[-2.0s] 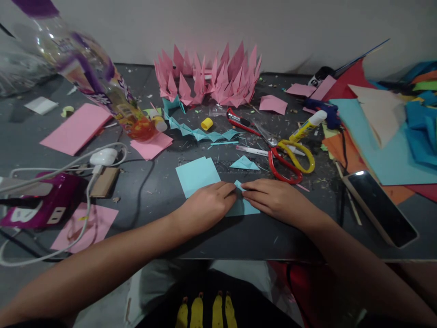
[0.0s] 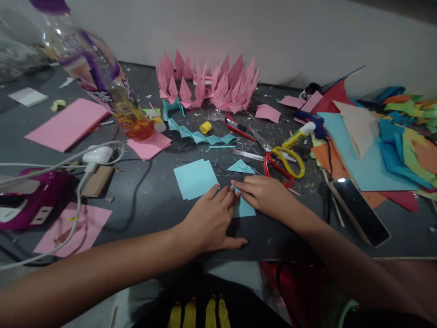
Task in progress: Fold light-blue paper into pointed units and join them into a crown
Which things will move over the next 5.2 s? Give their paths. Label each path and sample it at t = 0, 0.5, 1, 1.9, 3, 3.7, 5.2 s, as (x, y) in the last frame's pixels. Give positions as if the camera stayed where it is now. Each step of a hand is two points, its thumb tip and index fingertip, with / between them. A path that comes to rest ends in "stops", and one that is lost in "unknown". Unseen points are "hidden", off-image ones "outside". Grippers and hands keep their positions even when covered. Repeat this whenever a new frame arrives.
partly folded light-blue paper: (241, 202) (237, 204) (238, 191) (241, 188) stops
left hand: (247, 243)/(236, 195) (227, 231)/(225, 210) (242, 215)/(226, 201) (234, 199)/(227, 196) (231, 218)/(230, 205) (234, 216)/(234, 205) (235, 224)/(237, 207)
right hand: (241, 192)/(232, 184) (242, 192)/(231, 183) (244, 209)/(240, 201) (254, 201)/(247, 198) (241, 191)/(243, 193) (239, 190)/(243, 193) (250, 191)/(251, 187)

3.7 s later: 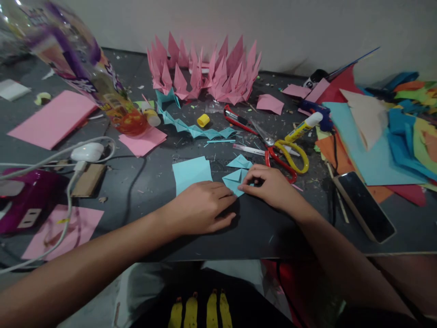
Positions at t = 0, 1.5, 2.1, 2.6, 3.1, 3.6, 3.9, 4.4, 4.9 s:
partly folded light-blue paper: (236, 182) (238, 182) (242, 181) (243, 187) (243, 190) stops
left hand: (234, 214)/(234, 203) (236, 223)/(237, 205) (232, 191)/(236, 185) (235, 207)/(234, 205) (235, 201)/(237, 200) (234, 196)/(233, 190) stops
right hand: (240, 187)/(243, 190) (251, 188)/(252, 184) (246, 181)/(249, 175) (245, 180)/(242, 169) (247, 178)/(245, 180) (249, 188)/(241, 188) (250, 189)/(240, 190) stops

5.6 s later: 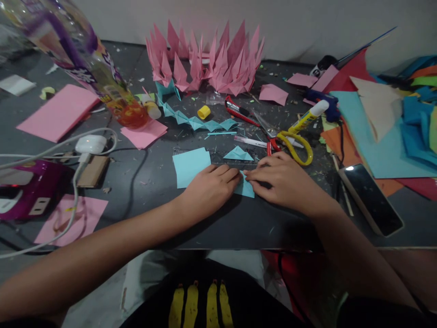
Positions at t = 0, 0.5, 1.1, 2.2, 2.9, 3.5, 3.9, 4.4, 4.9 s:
partly folded light-blue paper: (244, 185) (244, 183) (246, 184) (240, 184) (234, 178) (231, 173) (233, 178) (233, 170) (232, 167)
left hand: (234, 186)/(239, 179) (235, 186)/(238, 180) (235, 190)/(242, 184) (232, 200)/(236, 185) (232, 174)/(234, 166) (231, 164)/(225, 169) (225, 175)/(230, 166) (225, 171)/(235, 166) (228, 173)/(241, 163)
right hand: (251, 180)/(246, 185) (255, 176)/(249, 172) (252, 184)/(249, 185) (247, 195)/(244, 198) (242, 167)/(241, 170) (238, 174)/(237, 175) (237, 176)/(241, 170) (236, 177)/(241, 157) (233, 174)/(246, 158)

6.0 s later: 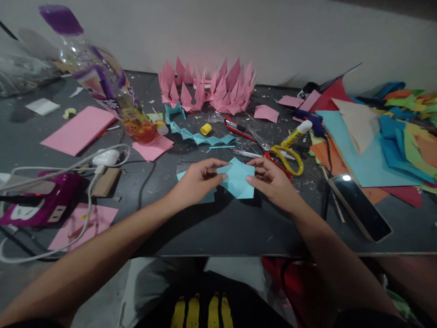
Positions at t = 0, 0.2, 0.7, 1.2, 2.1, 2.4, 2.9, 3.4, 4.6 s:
partly folded light-blue paper: (237, 179) (238, 182) (235, 182) (235, 196) (236, 192) (236, 193) (238, 187) (232, 180) (235, 192)
left hand: (228, 178)/(231, 168) (228, 179)/(232, 171) (227, 177)/(230, 169) (232, 188)/(234, 187) (221, 180)/(223, 183) (234, 186)/(236, 191) (233, 184)/(235, 188) (228, 174)/(227, 176) (224, 183)/(225, 186)
right hand: (245, 178)/(247, 168) (260, 161)/(243, 173) (243, 176)/(241, 183) (237, 187)/(237, 192) (247, 185)/(245, 193) (243, 184)/(239, 190) (255, 179)/(252, 182) (240, 179)/(239, 181) (248, 184)/(244, 193)

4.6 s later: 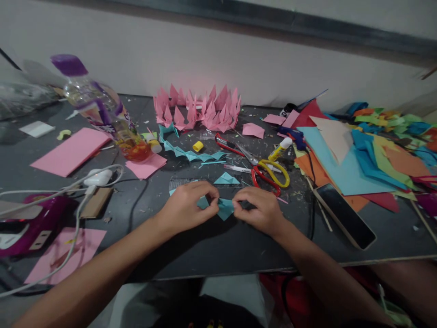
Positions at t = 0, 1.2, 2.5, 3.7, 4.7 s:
partly folded light-blue paper: (225, 208) (227, 196) (230, 208) stops
left hand: (215, 199)/(216, 202) (214, 191)/(214, 198) (227, 204)/(227, 209) (223, 203)/(225, 205) (227, 206)/(231, 208)
right hand: (237, 199)/(234, 208) (232, 192)/(233, 192) (237, 199)/(233, 204) stops

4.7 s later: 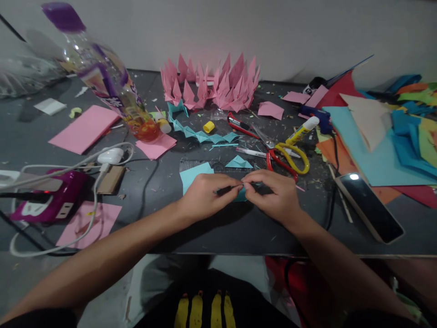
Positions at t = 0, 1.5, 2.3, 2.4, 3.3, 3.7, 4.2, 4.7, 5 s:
partly folded light-blue paper: (242, 193) (239, 203) (234, 205) (234, 205) (236, 206) (235, 204) (236, 204) (236, 204) (237, 201)
left hand: (240, 189)/(244, 191) (232, 191)/(233, 193) (226, 196)/(226, 196) (227, 197)/(225, 196) (226, 199)/(227, 196) (225, 198)/(225, 194) (225, 198)/(223, 194) (225, 200)/(226, 199) (225, 200)/(222, 197)
right hand: (248, 182)/(243, 187) (238, 186)/(234, 187) (241, 195)/(236, 193) (241, 195)/(237, 194) (242, 197)/(237, 195) (242, 194)/(234, 197) (247, 193)/(240, 194) (250, 194)/(243, 195) (232, 221)/(232, 199)

